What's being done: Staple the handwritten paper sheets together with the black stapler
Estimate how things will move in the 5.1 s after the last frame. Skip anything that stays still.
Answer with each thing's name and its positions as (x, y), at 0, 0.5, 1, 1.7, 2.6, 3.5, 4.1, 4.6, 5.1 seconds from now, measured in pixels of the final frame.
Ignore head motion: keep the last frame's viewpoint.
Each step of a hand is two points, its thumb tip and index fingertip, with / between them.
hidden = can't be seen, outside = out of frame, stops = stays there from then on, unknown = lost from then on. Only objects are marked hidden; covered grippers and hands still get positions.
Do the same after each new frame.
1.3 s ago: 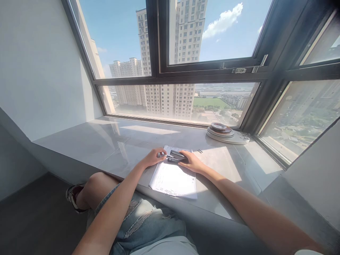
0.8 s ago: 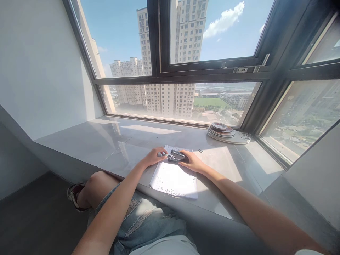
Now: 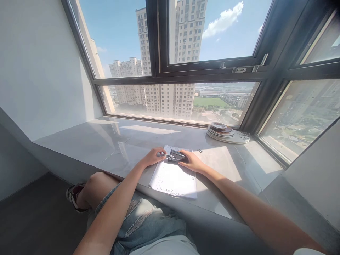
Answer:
black stapler: (176, 157) (176, 157) (176, 156) (177, 157) (177, 157) (179, 157) (193, 154) (188, 161) (188, 161)
handwritten paper sheets: (174, 176) (174, 176) (174, 176) (174, 176) (174, 176) (174, 176) (174, 176) (174, 176) (164, 163)
left hand: (166, 157)/(166, 155) (166, 156)/(166, 156) (164, 156)/(165, 156) (161, 156)/(164, 153) (165, 158)/(168, 156) (165, 156)/(168, 153) (152, 150)/(156, 145) stops
right hand: (180, 162)/(177, 153) (179, 162)/(177, 154) (180, 162)/(177, 154) (180, 162)/(177, 154) (179, 162)/(177, 154) (182, 159)/(181, 156) (194, 155)/(190, 151) (189, 159)/(184, 159) (188, 152)/(194, 160)

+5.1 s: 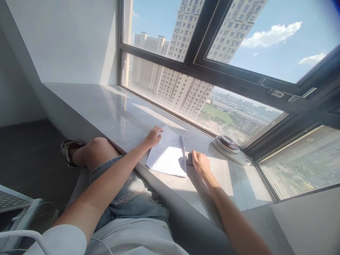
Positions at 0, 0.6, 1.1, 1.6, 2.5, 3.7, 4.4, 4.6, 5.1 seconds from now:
left hand: (160, 135)/(164, 132) (167, 146)/(168, 141) (183, 167)/(188, 157) (179, 171)/(184, 167) (181, 162)/(182, 165) (180, 172)/(185, 166) stops

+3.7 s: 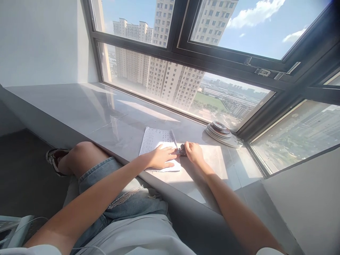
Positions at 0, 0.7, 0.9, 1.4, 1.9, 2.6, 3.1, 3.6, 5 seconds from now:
black stapler: (183, 150) (182, 151) (182, 151) (181, 151) (180, 152) (184, 148) (186, 148) (186, 147) (185, 143)
right hand: (187, 143)/(189, 152) (185, 144)/(187, 153) (185, 144)/(186, 152) (185, 145)/(185, 152) (184, 147)/(184, 152) (189, 142)/(189, 149) (193, 146)/(191, 146) (191, 141)/(189, 148) (186, 141)/(187, 144)

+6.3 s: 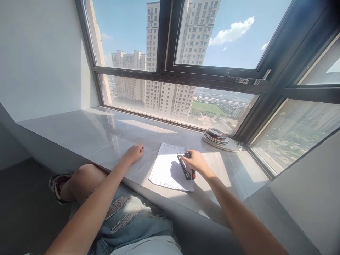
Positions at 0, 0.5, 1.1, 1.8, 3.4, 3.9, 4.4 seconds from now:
black stapler: (187, 167) (189, 175) (193, 177) (183, 171) stops
right hand: (183, 159)/(188, 162) (180, 169)/(183, 167) (180, 169)/(184, 168) (188, 154)/(188, 151) unknown

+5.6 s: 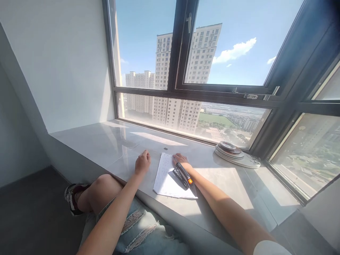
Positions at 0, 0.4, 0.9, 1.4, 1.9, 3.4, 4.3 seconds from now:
black stapler: (183, 176) (183, 176) (185, 174) (185, 173) (186, 173) (184, 172) (190, 170)
left hand: (147, 156)/(150, 157) (171, 172)/(175, 168) (174, 175)/(179, 170) (176, 178)/(176, 166) (179, 181)/(173, 163) (175, 166)/(178, 169) (177, 174)/(179, 170)
right hand: (174, 160)/(173, 156) (185, 157)/(181, 158) (195, 179)/(190, 170) (200, 176)/(193, 170) (199, 175)/(194, 168) (196, 180)/(189, 178) (195, 176)/(198, 173)

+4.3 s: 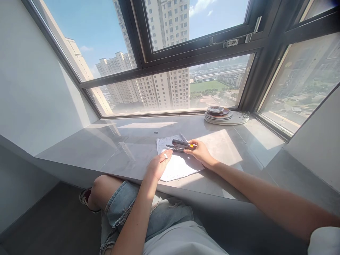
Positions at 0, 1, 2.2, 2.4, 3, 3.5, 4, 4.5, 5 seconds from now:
left hand: (167, 155)/(169, 151) (177, 163)/(173, 153) (174, 156)/(171, 154) (175, 157)/(172, 155) (166, 151)/(167, 151) (154, 137)/(155, 133) (156, 137)/(157, 134) (157, 138)/(159, 131) (154, 137)/(158, 132)
right hand: (185, 151)/(188, 147) (178, 164)/(172, 159) (198, 142)/(198, 143) (196, 143)/(195, 138) (197, 144)/(193, 142) (195, 144)/(191, 142) (191, 139)/(189, 142) (188, 141)/(187, 144) (184, 152)/(182, 148)

